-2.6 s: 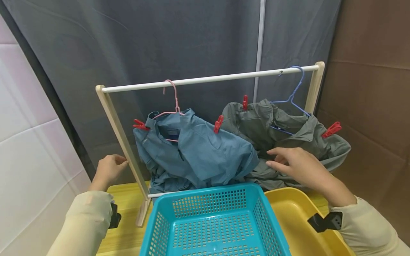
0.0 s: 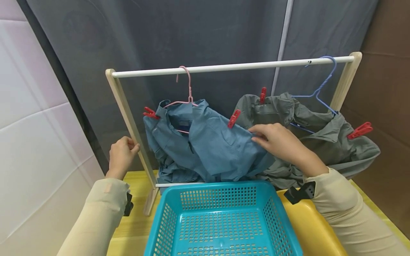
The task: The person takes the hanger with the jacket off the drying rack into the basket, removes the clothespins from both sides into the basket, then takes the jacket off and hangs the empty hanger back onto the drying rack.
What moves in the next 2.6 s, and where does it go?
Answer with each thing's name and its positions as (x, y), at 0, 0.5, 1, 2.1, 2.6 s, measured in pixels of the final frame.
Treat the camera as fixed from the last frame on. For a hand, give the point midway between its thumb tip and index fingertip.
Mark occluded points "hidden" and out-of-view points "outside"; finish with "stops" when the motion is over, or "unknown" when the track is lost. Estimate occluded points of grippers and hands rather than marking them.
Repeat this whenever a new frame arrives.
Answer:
blue jacket: (206, 144) (206, 144) (206, 143) (210, 136) (217, 133)
pink hanger: (190, 100) (191, 100) (191, 101) (202, 81) (215, 76)
red clothespin: (234, 119) (234, 118) (238, 115) (255, 100) (270, 97)
red clothespin: (151, 114) (151, 114) (146, 119) (149, 100) (155, 97)
right hand: (241, 136) (243, 135) (248, 129) (264, 116) (279, 112)

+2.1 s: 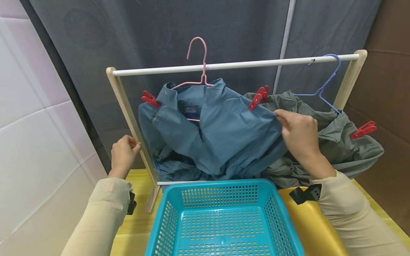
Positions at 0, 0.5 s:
pink hanger: (204, 80) (216, 75)
red clothespin: (257, 99) (272, 95)
right hand: (266, 115) (282, 111)

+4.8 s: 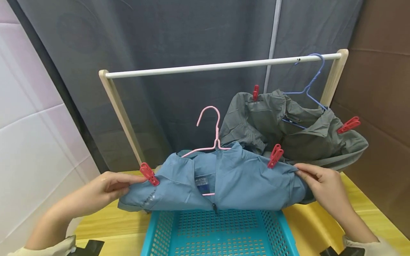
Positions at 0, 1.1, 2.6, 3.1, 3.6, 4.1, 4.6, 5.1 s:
blue jacket: (217, 181) (217, 197) (217, 203) stops
pink hanger: (217, 144) (220, 175) (222, 191) stops
red clothespin: (275, 156) (273, 188) (271, 202) stops
red clothespin: (149, 174) (158, 202) (165, 216) stops
left hand: (131, 185) (140, 213) (145, 227) stops
right hand: (286, 169) (283, 202) (282, 216) (283, 212) (279, 205) (269, 194) (263, 192) (260, 194)

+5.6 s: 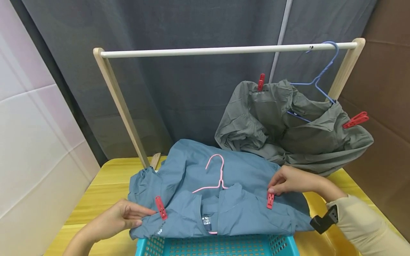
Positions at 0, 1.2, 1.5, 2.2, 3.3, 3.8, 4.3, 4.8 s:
red clothespin: (270, 200) (270, 202) (271, 201) (272, 198) (271, 195) (279, 189) (289, 188) (304, 191)
right hand: (260, 190) (259, 191) (260, 193) (262, 190) (263, 184) (273, 180) (284, 179) (300, 182)

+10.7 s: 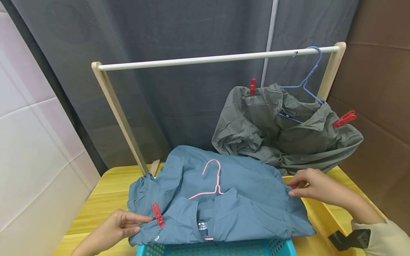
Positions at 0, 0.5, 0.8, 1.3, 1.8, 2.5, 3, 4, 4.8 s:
blue jacket: (214, 199) (214, 199) (214, 199) (213, 199) (213, 199) (214, 202) (214, 202) (213, 200) (216, 181)
right hand: (277, 190) (261, 190) (250, 191) (229, 191) (215, 193) (195, 195) (182, 199) (162, 210) (151, 212)

